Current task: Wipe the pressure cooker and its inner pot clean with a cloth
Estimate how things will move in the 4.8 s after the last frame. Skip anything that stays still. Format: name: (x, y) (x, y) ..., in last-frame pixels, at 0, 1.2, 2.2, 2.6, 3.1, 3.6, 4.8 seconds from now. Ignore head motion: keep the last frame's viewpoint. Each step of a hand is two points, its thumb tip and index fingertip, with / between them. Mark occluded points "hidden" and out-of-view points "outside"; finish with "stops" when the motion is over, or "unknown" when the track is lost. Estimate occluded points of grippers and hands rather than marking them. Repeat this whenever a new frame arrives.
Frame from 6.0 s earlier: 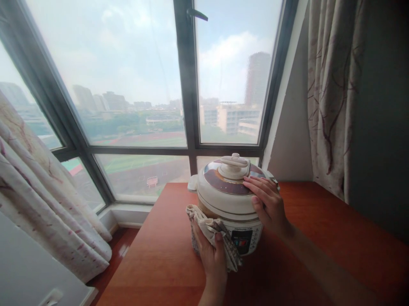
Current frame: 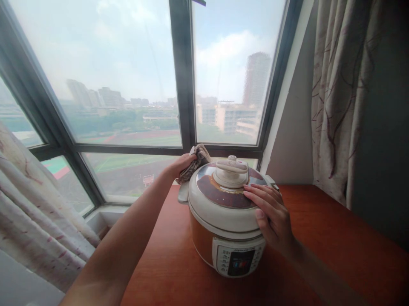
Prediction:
grey patterned cloth: (195, 162) (208, 187) (231, 217) (260, 196) (257, 203) (261, 165) hidden
left hand: (201, 156)/(199, 158) (224, 230)/(224, 182) (233, 253)/(253, 225) (276, 251)/(286, 236) (198, 187)/(198, 175) (192, 188)/(195, 176) (192, 189)/(197, 176)
right hand: (258, 210)/(244, 194) (257, 210)/(250, 190) (284, 194)/(269, 174) (252, 244)/(252, 188) (267, 228)/(249, 197) (257, 159)/(255, 159) unknown

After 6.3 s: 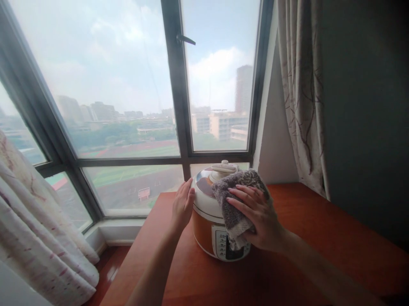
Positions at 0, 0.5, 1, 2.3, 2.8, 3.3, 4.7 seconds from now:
grey patterned cloth: (239, 202) (229, 214) (220, 224) hidden (246, 221) hidden (204, 209)
left hand: (194, 188)/(195, 179) (191, 190)/(192, 180) (190, 190)/(192, 181) (189, 191)/(192, 181) (190, 190)/(192, 180) (173, 187)/(180, 181) (224, 230)/(205, 201)

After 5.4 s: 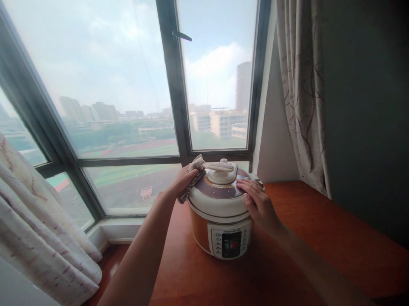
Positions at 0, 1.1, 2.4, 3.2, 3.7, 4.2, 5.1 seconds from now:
grey patterned cloth: (193, 177) (194, 170) (243, 187) (177, 191) (179, 189) (178, 188) hidden
pressure cooker lid: (222, 184) (222, 184) (222, 184) (222, 184) (222, 184) (222, 186) (268, 160)
left hand: (200, 172)/(202, 172) (198, 168)/(198, 169) (250, 224)/(265, 212) (180, 194)/(179, 187) (183, 191)/(184, 191) (183, 191)/(182, 186) unknown
right hand: (245, 195)/(235, 187) (245, 196)/(236, 186) (258, 208)/(272, 185) (251, 210)/(251, 187) (241, 174)/(235, 163) (209, 170)/(216, 165) (259, 138)/(264, 133)

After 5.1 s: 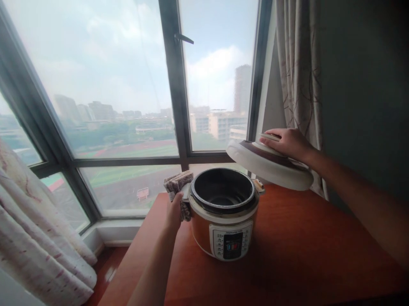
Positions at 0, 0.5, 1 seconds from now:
pressure cooker lid: (270, 162) (322, 198) (309, 225)
right hand: (260, 140)/(265, 135) (311, 171)/(312, 166) (298, 201)/(301, 196)

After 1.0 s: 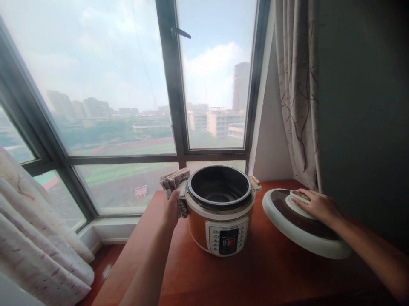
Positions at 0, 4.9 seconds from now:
grey patterned cloth: (176, 186) (230, 249)
pressure cooker lid: (303, 221) (285, 227)
pressure cooker body: (220, 224) (215, 195)
left hand: (180, 189)/(180, 187) (247, 282)/(245, 247)
right hand: (293, 198)/(296, 192) (239, 170)/(238, 169)

